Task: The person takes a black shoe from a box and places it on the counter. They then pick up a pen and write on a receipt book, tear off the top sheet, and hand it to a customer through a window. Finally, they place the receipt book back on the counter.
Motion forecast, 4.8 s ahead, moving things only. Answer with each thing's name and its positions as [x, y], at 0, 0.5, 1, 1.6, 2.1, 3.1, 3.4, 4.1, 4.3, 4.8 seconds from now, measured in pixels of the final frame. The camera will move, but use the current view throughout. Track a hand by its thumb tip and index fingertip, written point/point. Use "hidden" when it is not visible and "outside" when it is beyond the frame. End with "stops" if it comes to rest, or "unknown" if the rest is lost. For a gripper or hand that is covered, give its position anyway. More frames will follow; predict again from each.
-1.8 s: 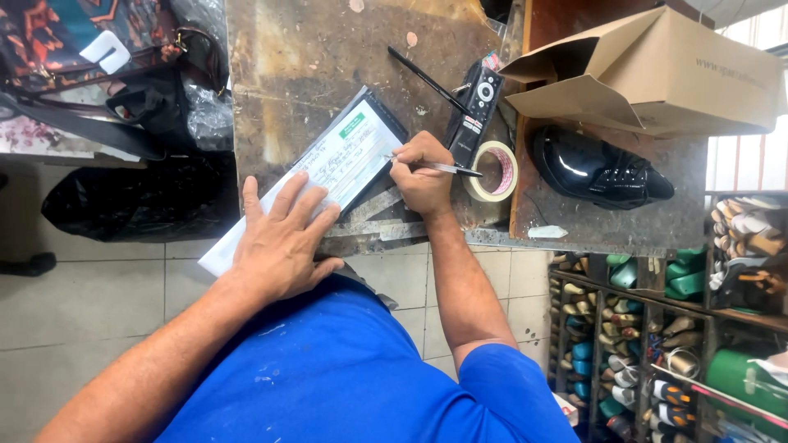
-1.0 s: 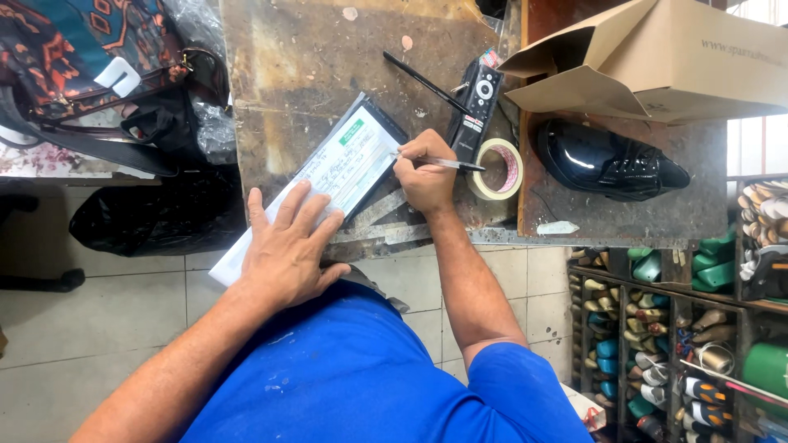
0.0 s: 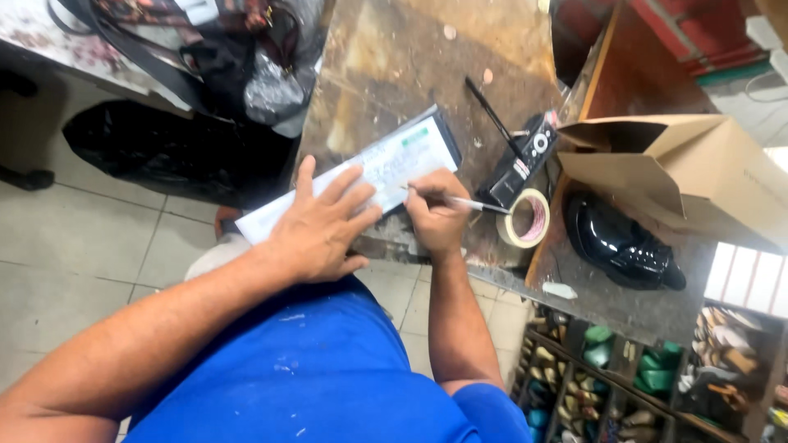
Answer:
right hand: [409, 191]/[417, 194] [402, 194]/[408, 198] [405, 193]/[409, 196] [410, 191]/[413, 195] [418, 186]/[424, 189] [421, 184]/[422, 189] [423, 186]/[424, 191] [427, 179]/[430, 186] stops

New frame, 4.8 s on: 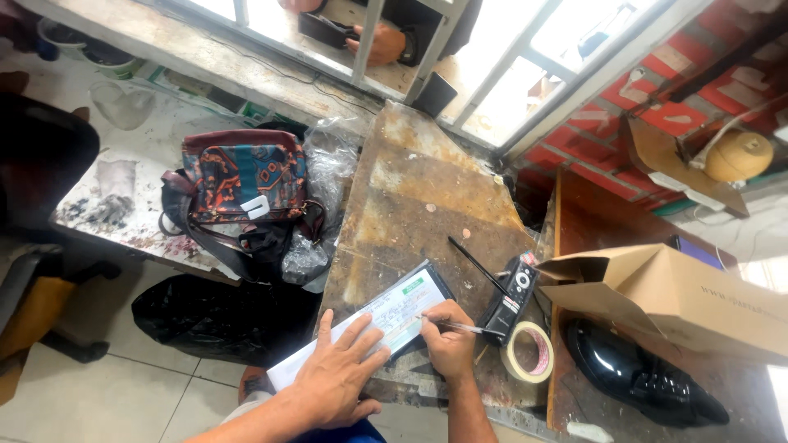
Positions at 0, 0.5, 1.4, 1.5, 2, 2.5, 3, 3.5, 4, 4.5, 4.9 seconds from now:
clear ballpoint pen: [461, 326] [466, 331] [467, 340] [468, 338] [462, 339] [451, 343] [456, 339] [460, 331] [462, 327] [465, 320] [455, 310]
right hand: [424, 320]/[429, 324] [429, 320]/[432, 323] [435, 320]/[437, 326] [436, 321]/[437, 327] [418, 329]/[426, 331] [410, 331]/[414, 334] [417, 330]/[421, 333] [423, 324]/[427, 328] [427, 320]/[429, 323] [431, 316]/[434, 317] [437, 318]/[439, 311]

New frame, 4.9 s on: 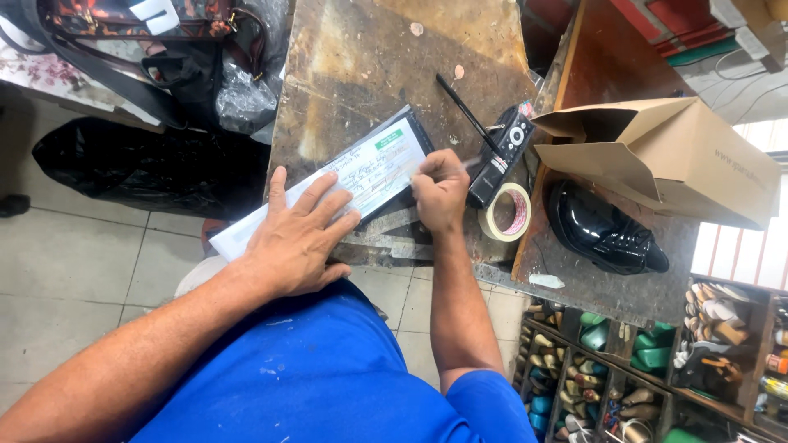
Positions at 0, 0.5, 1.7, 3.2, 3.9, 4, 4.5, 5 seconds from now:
clear ballpoint pen: [441, 170] [445, 128] hidden hidden hidden hidden hidden [448, 157]
receipt book: [323, 185] [319, 188] [323, 210] [332, 210] stops
written receipt sheet: hidden hidden [407, 190] [384, 151] outside outside stops
folded banknotes: hidden hidden outside [106, 124] [46, 231] [45, 240] [49, 184] [147, 267]
left hand: [345, 273]/[353, 219] [345, 274]/[354, 221] [359, 185]/[365, 141] [144, 160]/[128, 180] [123, 261]/[104, 273] [119, 268]/[108, 278] [97, 217]/[98, 172] [164, 292]/[177, 289]
right hand: [419, 178]/[422, 170] [421, 156]/[423, 152] [430, 192]/[457, 174] [418, 155]/[445, 135] outside outside [318, 23]/outside [199, 366]/[183, 337]

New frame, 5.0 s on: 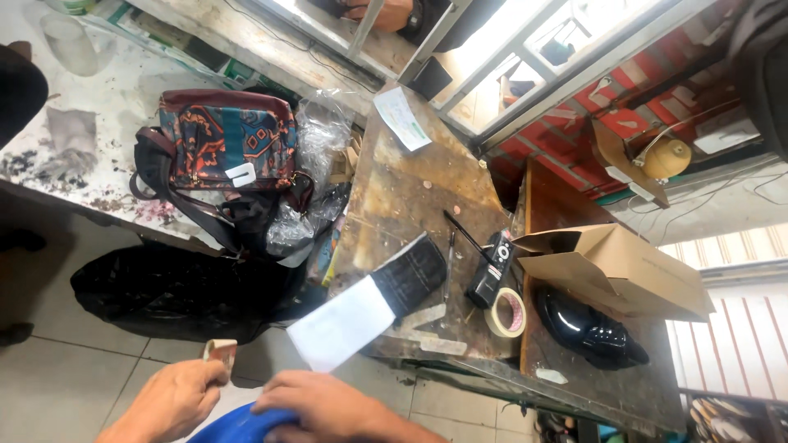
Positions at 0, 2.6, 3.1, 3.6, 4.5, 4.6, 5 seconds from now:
black carbon paper: [410, 274] [410, 274] [410, 274] [410, 274] [450, 327] [445, 322] [454, 330]
left hand: [210, 391]/[219, 389] outside/[292, 436] [380, 383]/[385, 344] [328, 433]/[321, 427] [319, 427]/[318, 410] [328, 430]/[329, 401] [409, 338]/[407, 316]

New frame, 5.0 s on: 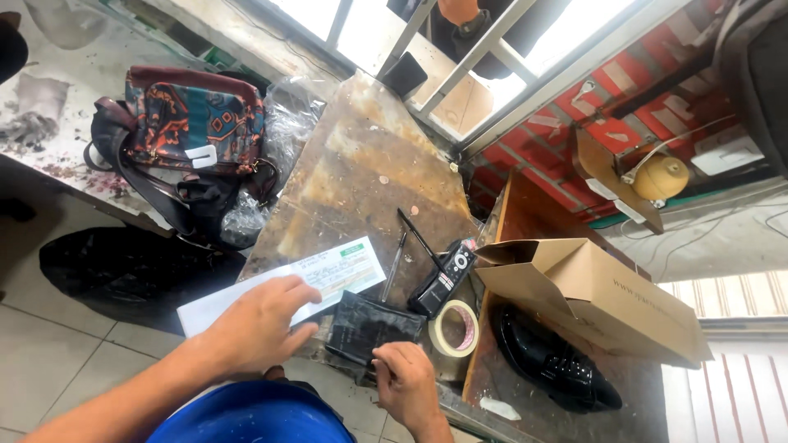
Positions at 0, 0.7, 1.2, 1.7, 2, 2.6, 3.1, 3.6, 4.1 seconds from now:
black carbon paper: [373, 331] [395, 333] [385, 334] [440, 300] [420, 296] [401, 259] [439, 279] [437, 277] [400, 274]
left hand: [311, 330]/[313, 305] [332, 311]/[325, 276] [327, 307]/[323, 275] [322, 294]/[319, 275] [328, 290]/[315, 284] [308, 290]/[293, 276] [341, 303]/[328, 286] [335, 282]/[330, 287] [321, 293]/[297, 316]
right hand: [377, 359]/[374, 358] [386, 368]/[386, 370] [392, 323]/[395, 316] [455, 297]/[465, 278] [435, 278]/[433, 253] [409, 243]/[400, 219] [453, 257]/[447, 236] [447, 257]/[440, 236] [402, 256]/[392, 231]

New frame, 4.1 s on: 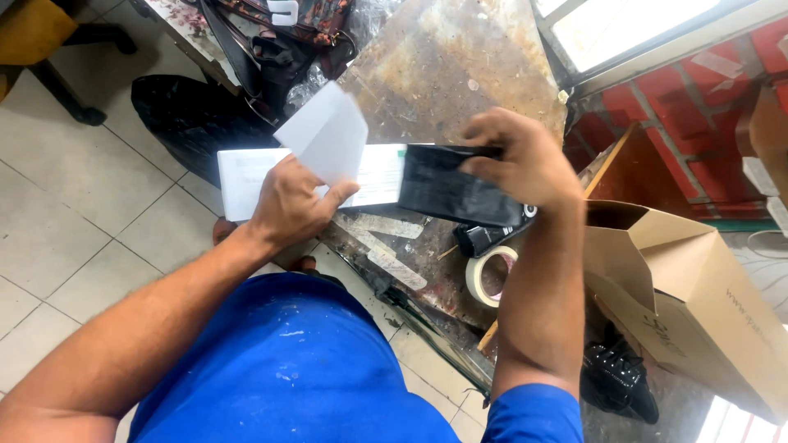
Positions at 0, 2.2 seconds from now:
receipt book: [323, 178] [373, 162]
masking tape roll: [490, 276] [414, 177]
left hand: [361, 183]/[328, 201] [327, 187]/[347, 177]
right hand: [465, 171]/[464, 136] [378, 194]/[373, 185]

